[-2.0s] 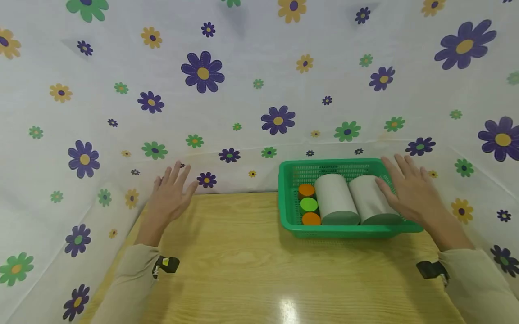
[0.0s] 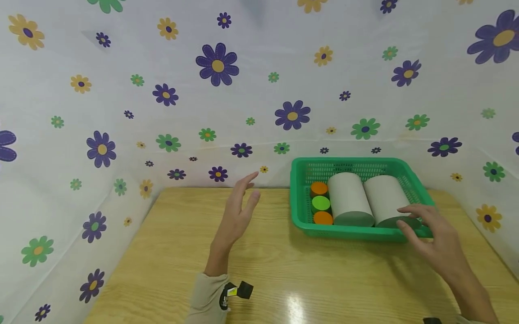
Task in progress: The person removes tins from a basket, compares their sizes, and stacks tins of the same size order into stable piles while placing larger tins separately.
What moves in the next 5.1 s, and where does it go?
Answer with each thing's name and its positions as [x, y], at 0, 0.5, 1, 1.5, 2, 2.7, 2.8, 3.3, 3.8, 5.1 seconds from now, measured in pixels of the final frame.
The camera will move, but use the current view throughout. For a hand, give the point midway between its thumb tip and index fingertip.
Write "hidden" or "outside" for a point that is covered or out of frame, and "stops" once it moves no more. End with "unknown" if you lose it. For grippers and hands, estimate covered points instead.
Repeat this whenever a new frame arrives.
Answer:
left hand: [261, 182] [282, 191] [292, 198] [303, 203] [315, 203] [329, 207] [330, 209] [328, 215] stops
right hand: [396, 216] [383, 227] [381, 230] stops

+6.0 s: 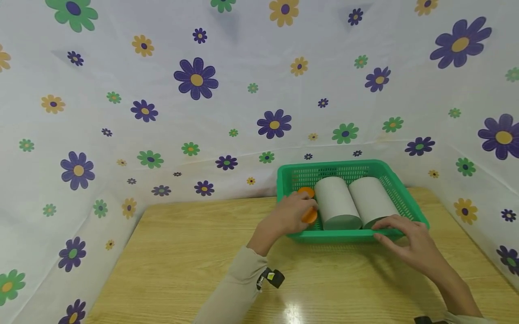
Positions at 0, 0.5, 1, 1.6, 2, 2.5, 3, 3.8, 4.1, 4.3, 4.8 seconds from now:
small orange tin: [309, 215] [304, 213] [270, 209] [249, 212] [246, 211] [243, 212] [243, 215] stops
left hand: [313, 215] [308, 212] [277, 206] [257, 209] [253, 208] [249, 209] [248, 212] stops

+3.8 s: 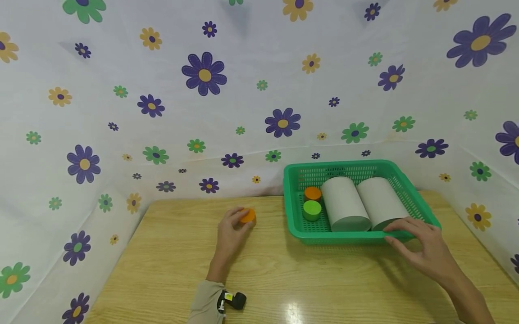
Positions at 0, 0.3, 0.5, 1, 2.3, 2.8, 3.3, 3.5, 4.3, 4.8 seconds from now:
left hand: [252, 215] [253, 215] [253, 214] [252, 212] [266, 206] [281, 207] [300, 201] [305, 200] [320, 201] [322, 203]

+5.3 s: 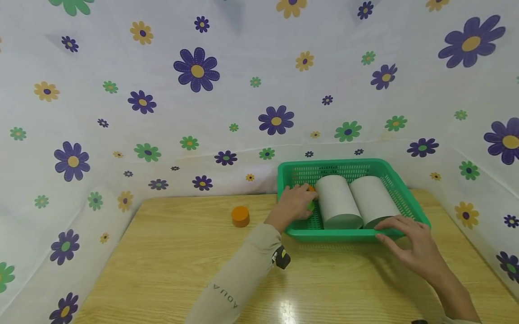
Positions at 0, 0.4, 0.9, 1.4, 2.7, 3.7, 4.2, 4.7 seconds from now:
small green tin: [311, 207] [311, 208] [311, 208] [311, 205] [297, 209] [267, 203] [250, 200] [242, 201]
left hand: [315, 205] [314, 206] [314, 206] [314, 202] [305, 205] [275, 201] [259, 197] [249, 198]

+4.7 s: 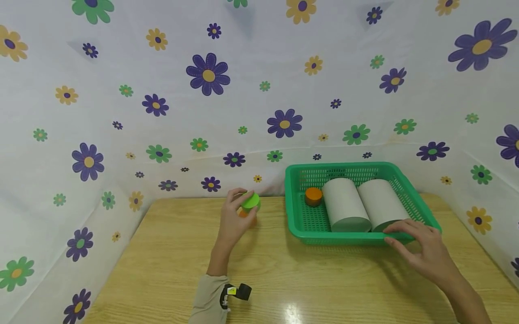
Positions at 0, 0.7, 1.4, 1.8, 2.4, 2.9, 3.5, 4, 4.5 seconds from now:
left hand: [257, 199] [253, 203] [253, 206] [253, 206] [257, 201] [274, 202] [297, 201] [311, 193] [317, 190]

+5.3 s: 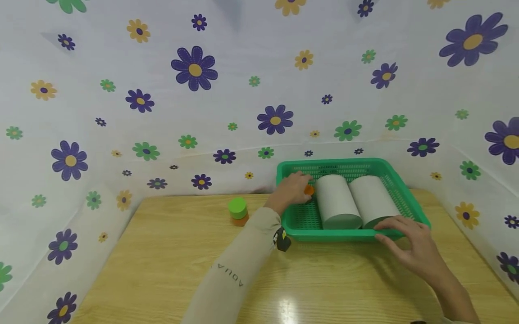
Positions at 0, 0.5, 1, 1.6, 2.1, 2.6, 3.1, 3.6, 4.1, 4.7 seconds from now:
small orange tin: [309, 192] [310, 193] [310, 193] [306, 190] [301, 189] [285, 193] [262, 196] [246, 194] [233, 191] [233, 197]
left hand: [311, 187] [312, 191] [310, 191] [307, 189] [305, 186] [291, 188] [268, 193] [252, 191] [240, 189] [240, 194]

